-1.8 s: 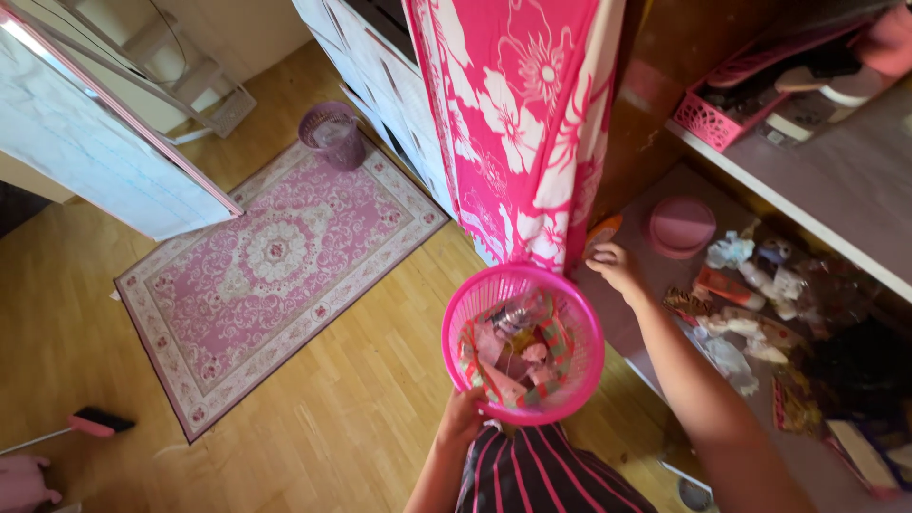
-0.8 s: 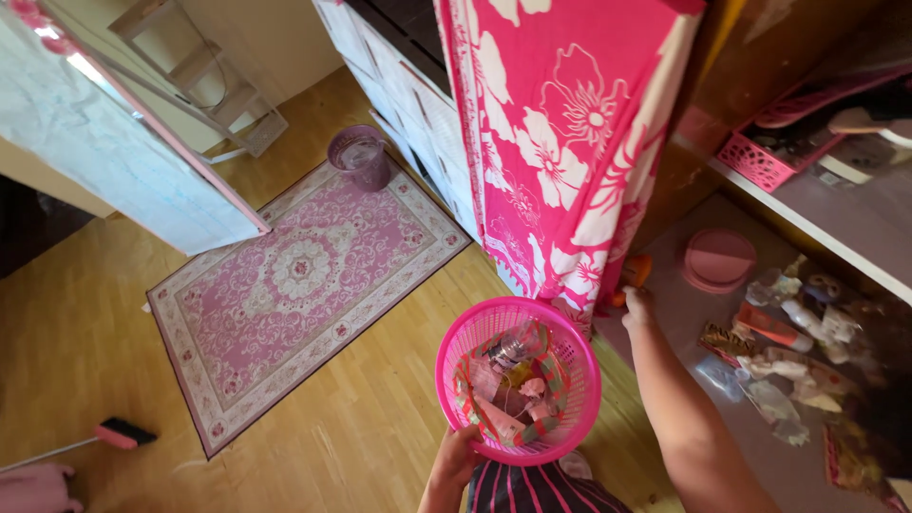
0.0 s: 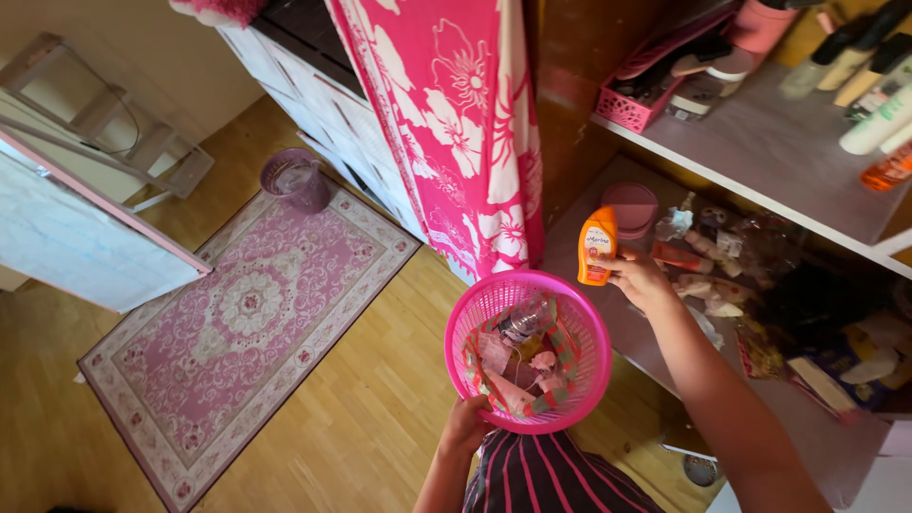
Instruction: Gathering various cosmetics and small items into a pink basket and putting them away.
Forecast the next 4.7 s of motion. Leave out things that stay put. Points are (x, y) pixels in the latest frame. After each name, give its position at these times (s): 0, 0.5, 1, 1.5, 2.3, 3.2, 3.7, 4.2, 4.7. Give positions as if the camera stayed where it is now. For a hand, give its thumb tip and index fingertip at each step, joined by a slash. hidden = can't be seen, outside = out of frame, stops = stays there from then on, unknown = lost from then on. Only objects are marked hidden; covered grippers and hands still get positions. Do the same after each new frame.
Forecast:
round pink plastic basket: (527, 352) (544, 359) (544, 358) (547, 354) (528, 366) (528, 369) (527, 375) (525, 384) (522, 382)
orange lotion bottle: (597, 247) (609, 272) (598, 281) (532, 367) (511, 380) stops
round pink lidded container: (630, 209) (630, 209) (630, 209) (630, 209) (629, 222) (594, 254) (593, 261) (585, 269) (589, 289)
left hand: (489, 400)/(493, 380) (504, 410)/(506, 390) (504, 411)/(507, 391) (506, 405)/(508, 392) (493, 416)/(492, 401) (496, 418)/(492, 403) (498, 427)/(497, 407) (492, 437)/(492, 417) (491, 433)/(490, 411)
right hand: (599, 259)/(595, 243) (605, 285)/(606, 263) (595, 296)/(602, 284) (535, 367)/(528, 329) (612, 243)/(650, 216) (583, 289)/(603, 236) (592, 284)/(610, 245) (583, 275)/(627, 254) (609, 296)/(619, 282)

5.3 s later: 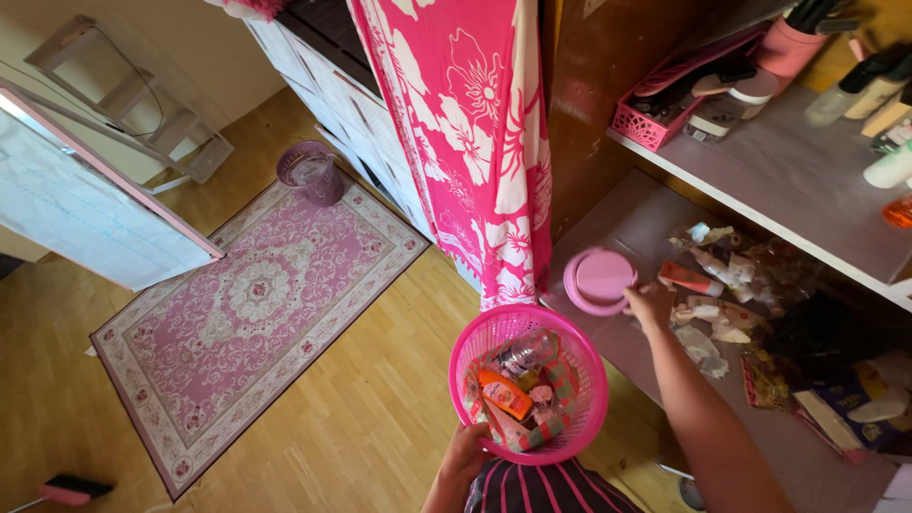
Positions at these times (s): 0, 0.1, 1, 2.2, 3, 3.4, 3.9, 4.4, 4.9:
round pink plastic basket: (529, 383) (528, 382) (523, 360) (523, 365) (555, 390) (565, 390) (562, 383) (558, 377) (546, 377)
round pink lidded container: (600, 281) (599, 270) (577, 297) (518, 390) (552, 398) stops
white wipe with small white stick: (701, 351) (701, 351) (701, 351) (701, 351) (674, 337) (681, 333) (648, 323) (564, 349) (516, 377)
left hand: (491, 430)/(493, 410) (492, 430)/(494, 408) (484, 409)/(486, 401) (484, 414)/(487, 404) (506, 428)/(511, 406) (514, 425)/(519, 404) (510, 422)/(515, 402) (508, 423)/(515, 396) (499, 424)/(505, 399)
right hand: (623, 287)/(626, 295) (624, 277)/(629, 283) (617, 302)/(627, 284) (559, 370)/(553, 350) (667, 351)/(671, 317) (682, 326)/(689, 317) (655, 314)/(656, 290) (570, 336)/(566, 325) (605, 316)/(604, 303)

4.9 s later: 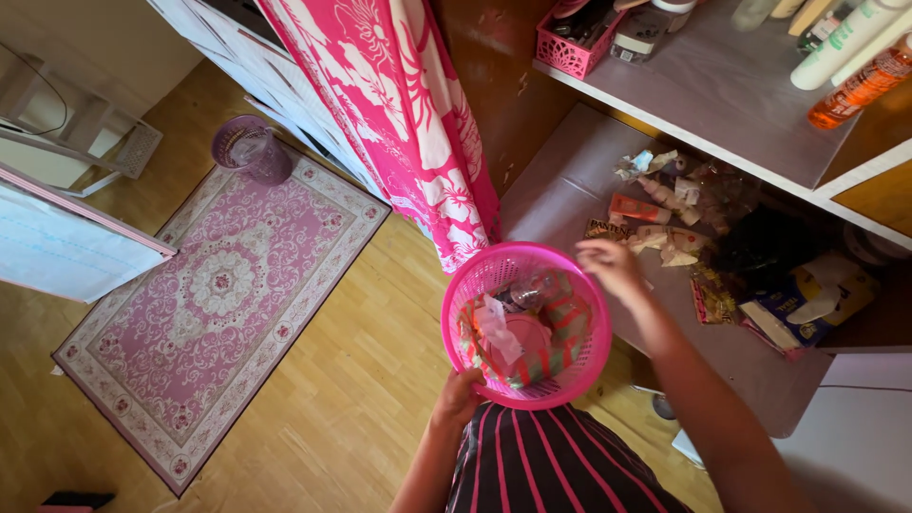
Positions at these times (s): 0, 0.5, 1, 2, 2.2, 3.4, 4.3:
crumpled white tissue: (648, 238) (648, 238) (648, 238) (648, 238) (648, 238) (617, 243) (535, 314)
right hand: (580, 258)/(578, 246) (626, 287)/(633, 268) (617, 273)/(620, 267) (566, 299)/(558, 289) (588, 273)/(586, 263) (621, 241)/(620, 231) (555, 284)/(546, 265)

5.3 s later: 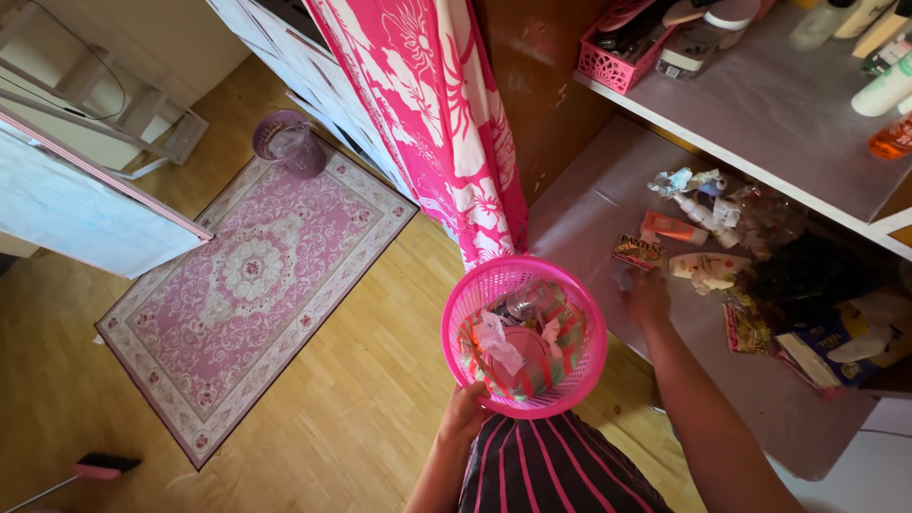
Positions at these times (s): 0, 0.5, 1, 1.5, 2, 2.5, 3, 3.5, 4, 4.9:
round pink plastic basket: (524, 336) (523, 329) (535, 325) (540, 329) (528, 333) (521, 331) (523, 329) (525, 319) (521, 305) (520, 310)
small light blue packet: (624, 279) (631, 262) (590, 284) (512, 332) (491, 327) stops
small pale pink cap: hidden hidden (645, 279) (645, 279) (643, 281) (641, 282) (636, 231) (619, 189) (581, 205) hidden
left hand: (486, 387)/(488, 375) (486, 381)/(489, 361) (491, 371)/(492, 364) (494, 378)/(499, 358) (488, 381)/(489, 354) (485, 378)/(487, 362) (486, 377)/(491, 359) (487, 369)/(492, 350) (483, 357)/(487, 339) (481, 358)/(483, 342)
right hand: (621, 293)/(627, 267) (637, 274)/(638, 267) (598, 281)/(592, 273) (531, 322)/(525, 301) (617, 265)/(618, 253) (643, 302)/(637, 278) (634, 235)/(639, 220) (621, 200)/(628, 171) (583, 215)/(583, 191) (621, 270)/(636, 245)

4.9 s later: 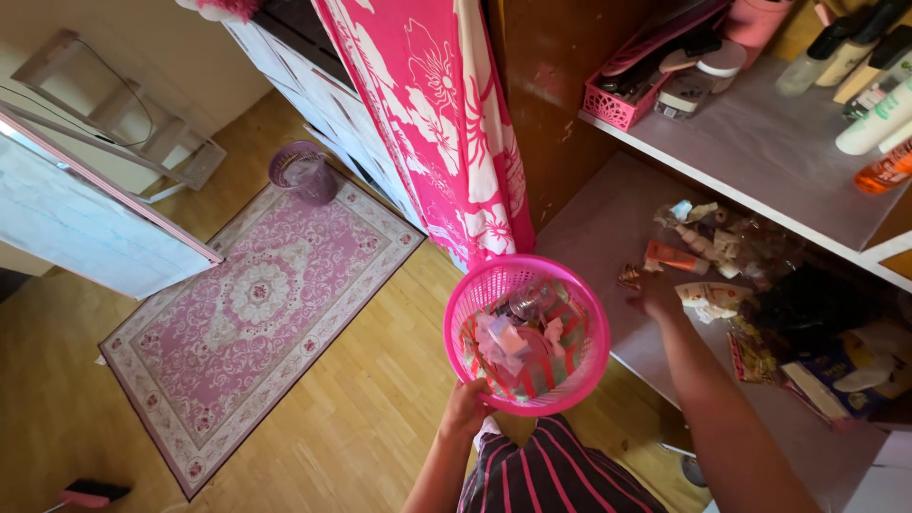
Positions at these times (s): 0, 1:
gold Pantene sachet: (633, 276) (626, 309)
right hand: (625, 298)/(639, 273) (633, 316)/(640, 310)

